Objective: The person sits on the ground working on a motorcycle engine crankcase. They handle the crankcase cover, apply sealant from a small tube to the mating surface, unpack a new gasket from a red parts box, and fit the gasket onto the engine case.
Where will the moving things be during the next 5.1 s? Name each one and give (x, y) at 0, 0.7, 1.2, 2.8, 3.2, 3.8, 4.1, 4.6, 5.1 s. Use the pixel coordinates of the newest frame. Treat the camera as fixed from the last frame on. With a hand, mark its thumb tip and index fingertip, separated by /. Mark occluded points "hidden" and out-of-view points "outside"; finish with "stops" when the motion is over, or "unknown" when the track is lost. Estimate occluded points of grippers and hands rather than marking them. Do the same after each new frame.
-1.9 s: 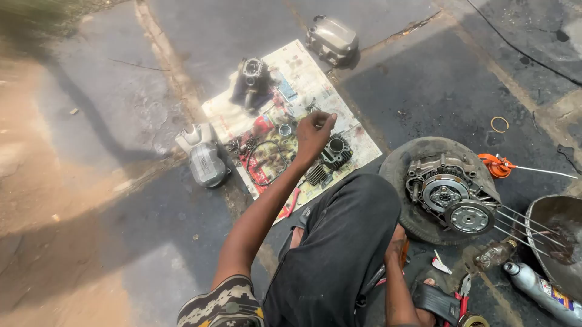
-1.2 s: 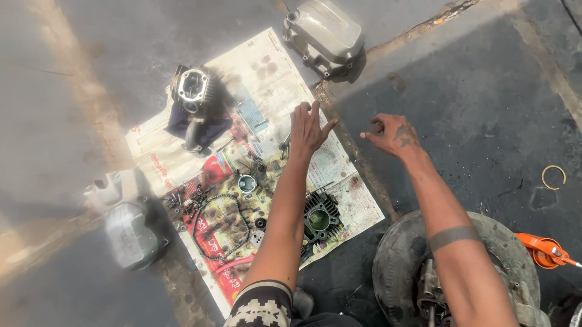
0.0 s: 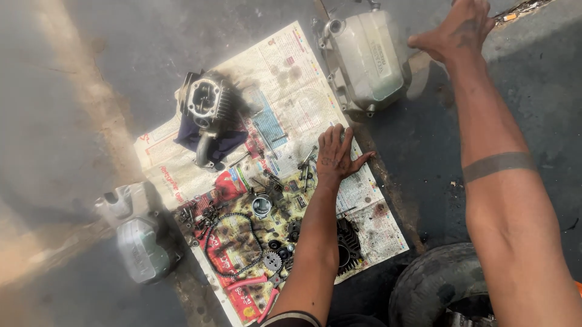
silver crankcase cover: (366, 60) (377, 65) (380, 65) hidden hidden outside outside hidden hidden
black and beige rag: hidden hidden hidden outside outside outside outside (355, 326) outside
left hand: (374, 154)/(348, 129) (388, 151)/(363, 123) (384, 151)/(361, 124) unknown
right hand: (415, 36)/outside (346, 72)/(404, 14) (350, 69)/(405, 25) (503, 305)/(489, 255) (461, 280)/(460, 244) outside outside outside outside

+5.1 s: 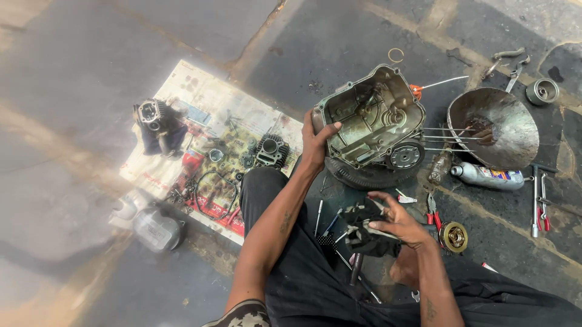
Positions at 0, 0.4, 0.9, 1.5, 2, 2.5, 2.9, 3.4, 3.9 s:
silver crankcase cover: (368, 118) (392, 154) (371, 201) (339, 198) (322, 192) (333, 193) (328, 197) stops
black and beige rag: (368, 227) (483, 182) (415, 216) (390, 204) (336, 172) (311, 175) (395, 199) (362, 195) (332, 185)
left hand: (336, 127)/(326, 108) (364, 151)/(357, 136) (352, 194)/(345, 182) (316, 190)/(310, 182) (307, 189)/(297, 177) (304, 193)/(299, 186) (301, 194)/(298, 182) (303, 181)/(300, 181) (302, 174)/(299, 186)
right hand: (369, 227)/(366, 200) (505, 178)/(517, 159) (429, 211)/(438, 210) (398, 195)/(409, 189) (335, 181)/(333, 164) (313, 186)/(299, 173) (370, 190)/(370, 184) (363, 207)/(348, 190) (328, 180)/(326, 166)

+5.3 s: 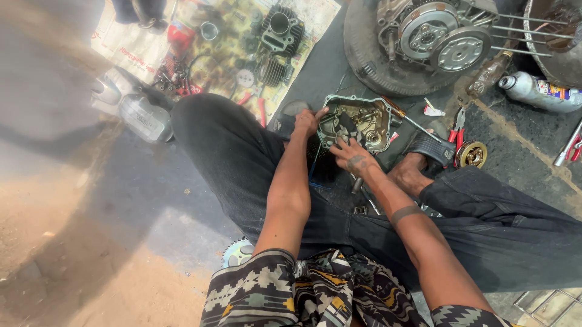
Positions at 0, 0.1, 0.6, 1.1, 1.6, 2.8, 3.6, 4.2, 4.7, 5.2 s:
silver crankcase cover: (355, 124) (355, 123) (355, 124) (353, 124) (357, 124) (350, 129) (369, 98) (359, 106) (364, 121) (404, 143)
black and beige rag: (342, 129) (353, 129) (376, 147) (405, 125) (347, 174) (400, 152) (356, 118) (367, 117) (367, 139) (419, 184)
left hand: (328, 108)/(317, 116) (329, 108)/(319, 114) (329, 111)/(321, 111) (328, 109)/(307, 119) (334, 101)/(315, 103) (324, 127)/(310, 127) (352, 104)/(340, 92) (348, 101)/(338, 90) (345, 98)/(336, 90) (394, 98)/(385, 79)
right hand: (346, 164)/(341, 162) (359, 164)/(358, 164) (384, 163)/(376, 157) (393, 139)/(396, 122) (357, 153)/(354, 144) (398, 146)/(411, 136) (356, 128)/(355, 124) (369, 136)/(361, 125) (367, 166)/(357, 157) (391, 206)/(394, 193)

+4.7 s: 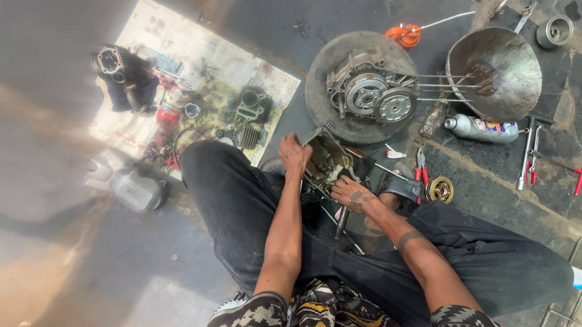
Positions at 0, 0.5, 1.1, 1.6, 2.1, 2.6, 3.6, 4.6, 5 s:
silver crankcase cover: (327, 162) (362, 174) (390, 184) (348, 141) (320, 108) (377, 197) (373, 170) (374, 172) (388, 161)
black and beige rag: (338, 177) (382, 205) (416, 233) (555, 194) (553, 155) (426, 151) (475, 156) (441, 250) (409, 235)
left hand: (307, 145)/(298, 140) (345, 137)/(335, 124) (369, 162)/(388, 179) (339, 138)/(364, 140) (348, 146)/(373, 151) (367, 167)/(382, 171) (347, 147)/(375, 144) (353, 148)/(380, 148) (342, 136)/(377, 142)
right hand: (345, 202)/(333, 195) (364, 233)/(363, 220) (397, 223)/(400, 211) (557, 201)/outside (555, 168)/outside (413, 196)/(395, 181) (459, 180)/(473, 155) (441, 247)/(433, 216) (409, 197)/(398, 191)

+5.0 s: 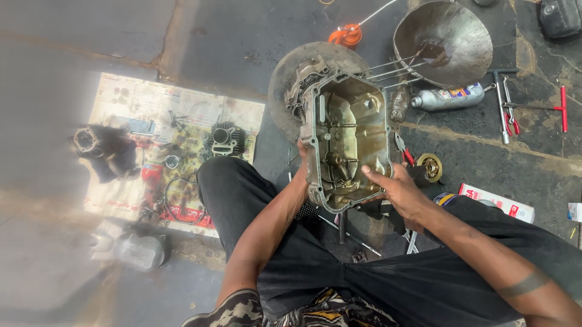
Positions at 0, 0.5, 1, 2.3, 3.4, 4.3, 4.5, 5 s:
silver crankcase cover: (348, 143) (362, 140) (362, 123) (379, 147) (365, 136) (340, 95) (344, 94) (370, 92)
black and beige rag: (387, 204) (365, 191) stops
left hand: (302, 133)/(338, 130) (310, 130)/(329, 124) (317, 138)/(327, 138) (339, 156)/(337, 128) (326, 150)/(326, 124) (294, 123)/(283, 106) (296, 123)/(286, 102) (288, 94)/(284, 84)
right hand: (370, 168)/(363, 166) (397, 133)/(398, 115) (390, 136)/(396, 124) (350, 154)/(350, 135) (370, 202)/(359, 189) (332, 160)/(324, 160) (387, 107)/(348, 98) (386, 108)/(373, 106)

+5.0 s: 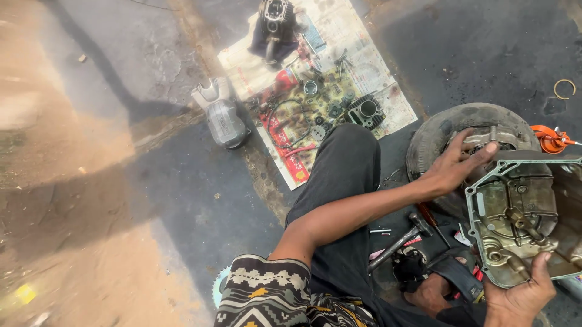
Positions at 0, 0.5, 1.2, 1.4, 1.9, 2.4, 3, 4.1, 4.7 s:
silver crankcase cover: (527, 218) (396, 191) (409, 193) (400, 189) (388, 176) (396, 182) stops
left hand: (490, 153)/(478, 134) (482, 142)/(463, 129) (425, 170)/(419, 147) (392, 187)/(385, 176) (377, 163)/(361, 171) (336, 69)/(337, 71) (345, 52)/(345, 54) (455, 244)/(439, 248) (448, 248)/(430, 240)
right hand: (544, 254)/(527, 235) (417, 203)/(405, 202) (347, 234)/(352, 216) (346, 232)/(345, 231) (380, 182)/(362, 175) (350, 205)/(346, 205) (354, 210)/(349, 210) (456, 247)/(461, 242) (465, 252)/(472, 250)

